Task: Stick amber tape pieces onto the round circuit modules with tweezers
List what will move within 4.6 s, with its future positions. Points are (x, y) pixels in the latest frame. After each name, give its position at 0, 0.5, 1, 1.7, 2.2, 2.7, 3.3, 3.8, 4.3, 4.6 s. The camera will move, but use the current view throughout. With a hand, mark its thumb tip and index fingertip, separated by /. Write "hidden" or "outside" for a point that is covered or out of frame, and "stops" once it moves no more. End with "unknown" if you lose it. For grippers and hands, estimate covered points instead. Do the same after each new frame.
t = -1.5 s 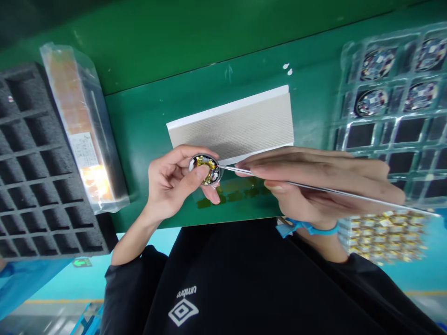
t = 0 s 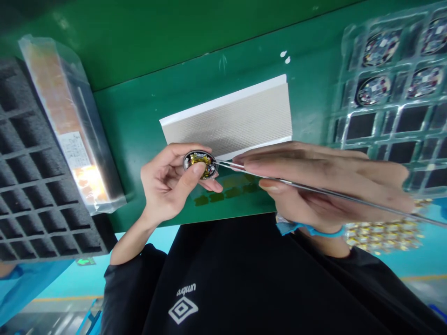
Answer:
round circuit module with amber tape: (200, 164) (201, 165) (199, 161) (200, 166) (203, 166) (203, 161) (201, 167) (200, 165) (202, 160) (187, 149)
all-metal pointed tweezers: (328, 193) (325, 187) (322, 182) (317, 191) (317, 179) (318, 169) (305, 188) (310, 180) (318, 170) (287, 159)
left hand: (208, 165)/(215, 153) (210, 164)/(214, 155) (209, 161)/(211, 147) (207, 164)/(214, 152) (210, 166)/(218, 154) (213, 164)/(217, 148) (199, 160)/(208, 156) (213, 171)/(215, 163) (205, 164)/(219, 143) (188, 146)/(196, 131)

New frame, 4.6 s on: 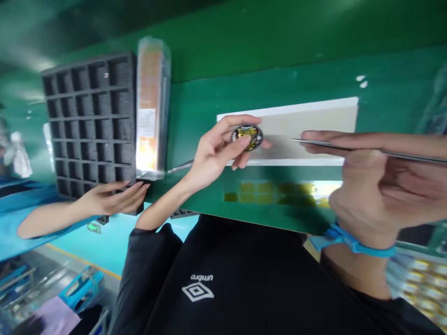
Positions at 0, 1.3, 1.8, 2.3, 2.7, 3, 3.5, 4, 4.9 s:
round circuit module with amber tape: (247, 137) hidden hidden hidden hidden (211, 232) (193, 242) (176, 234) (228, 216)
all-metal pointed tweezers: (367, 152) hidden hidden hidden hidden hidden (79, 170) (50, 171) hidden
metal tweezers with white tips: (180, 167) (180, 167) (180, 167) (180, 167) (180, 167) (180, 167) (180, 167) (180, 167) (254, 212)
right hand: (335, 148)/(326, 134) outside unknown

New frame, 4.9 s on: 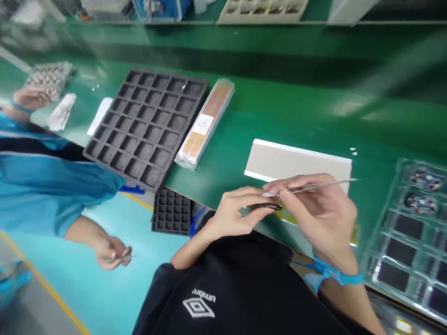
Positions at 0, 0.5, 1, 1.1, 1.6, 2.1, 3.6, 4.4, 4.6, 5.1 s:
round circuit module with amber tape: (264, 207) (288, 213) (231, 224) (243, 220) (277, 217) (278, 201) (261, 186) (264, 156) (264, 157) (258, 157)
metal tweezers with white tips: (311, 187) (330, 213) (356, 249) (371, 254) (416, 241) (407, 230) (346, 216) (378, 154) (382, 185) (292, 181)
left hand: (279, 212)/(281, 209) (302, 216)/(314, 221) (237, 226)/(242, 221) (246, 221)/(249, 214) (284, 216)/(284, 209) (283, 200)/(286, 195) (257, 182)/(258, 176) (262, 155)/(269, 155) (262, 160)/(272, 159) (260, 157)/(267, 156)

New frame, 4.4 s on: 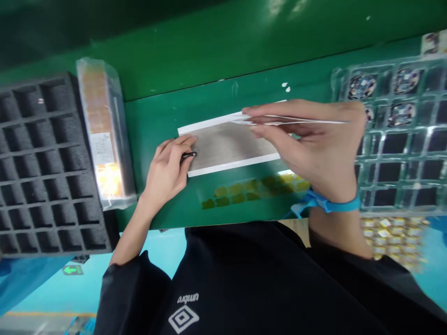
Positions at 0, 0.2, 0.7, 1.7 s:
round circuit module with amber tape: (189, 155) (188, 159) (182, 162) (180, 165)
metal tweezers with white tips: (290, 119) (304, 156) (225, 177) (221, 168)
left hand: (187, 154)/(192, 154) (190, 161)/(196, 159) (185, 160)/(190, 158) (185, 161)/(183, 163)
right hand: (248, 128)/(246, 118) (263, 158)/(264, 144) (200, 180)/(196, 174) (200, 170)/(193, 175)

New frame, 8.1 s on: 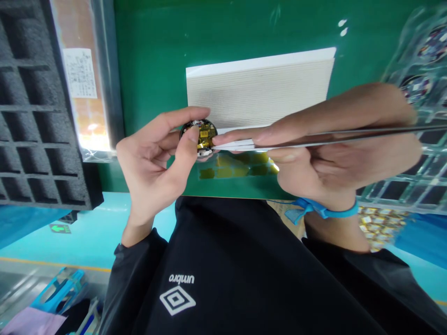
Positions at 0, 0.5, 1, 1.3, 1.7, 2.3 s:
round circuit module with amber tape: (200, 138) (200, 137) (186, 123) (179, 128) stops
left hand: (206, 128)/(212, 113) (204, 123)/(213, 109) (191, 126)/(192, 100) (180, 132)/(182, 129) stops

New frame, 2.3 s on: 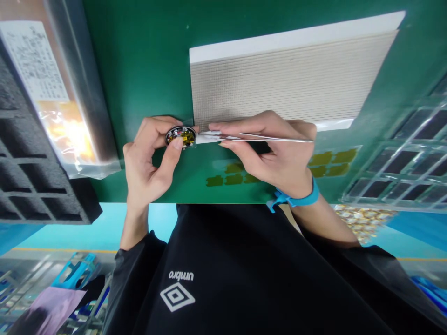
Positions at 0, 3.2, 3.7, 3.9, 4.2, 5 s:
round circuit module with amber tape: (180, 137) (217, 173) outside (60, 227) (44, 257) hidden
metal tweezers with white tips: (256, 138) hidden hidden hidden hidden outside
left hand: (185, 140)/(186, 137) (221, 174)/(221, 138) outside (48, 225)/(46, 223) (33, 255)/(27, 248) outside

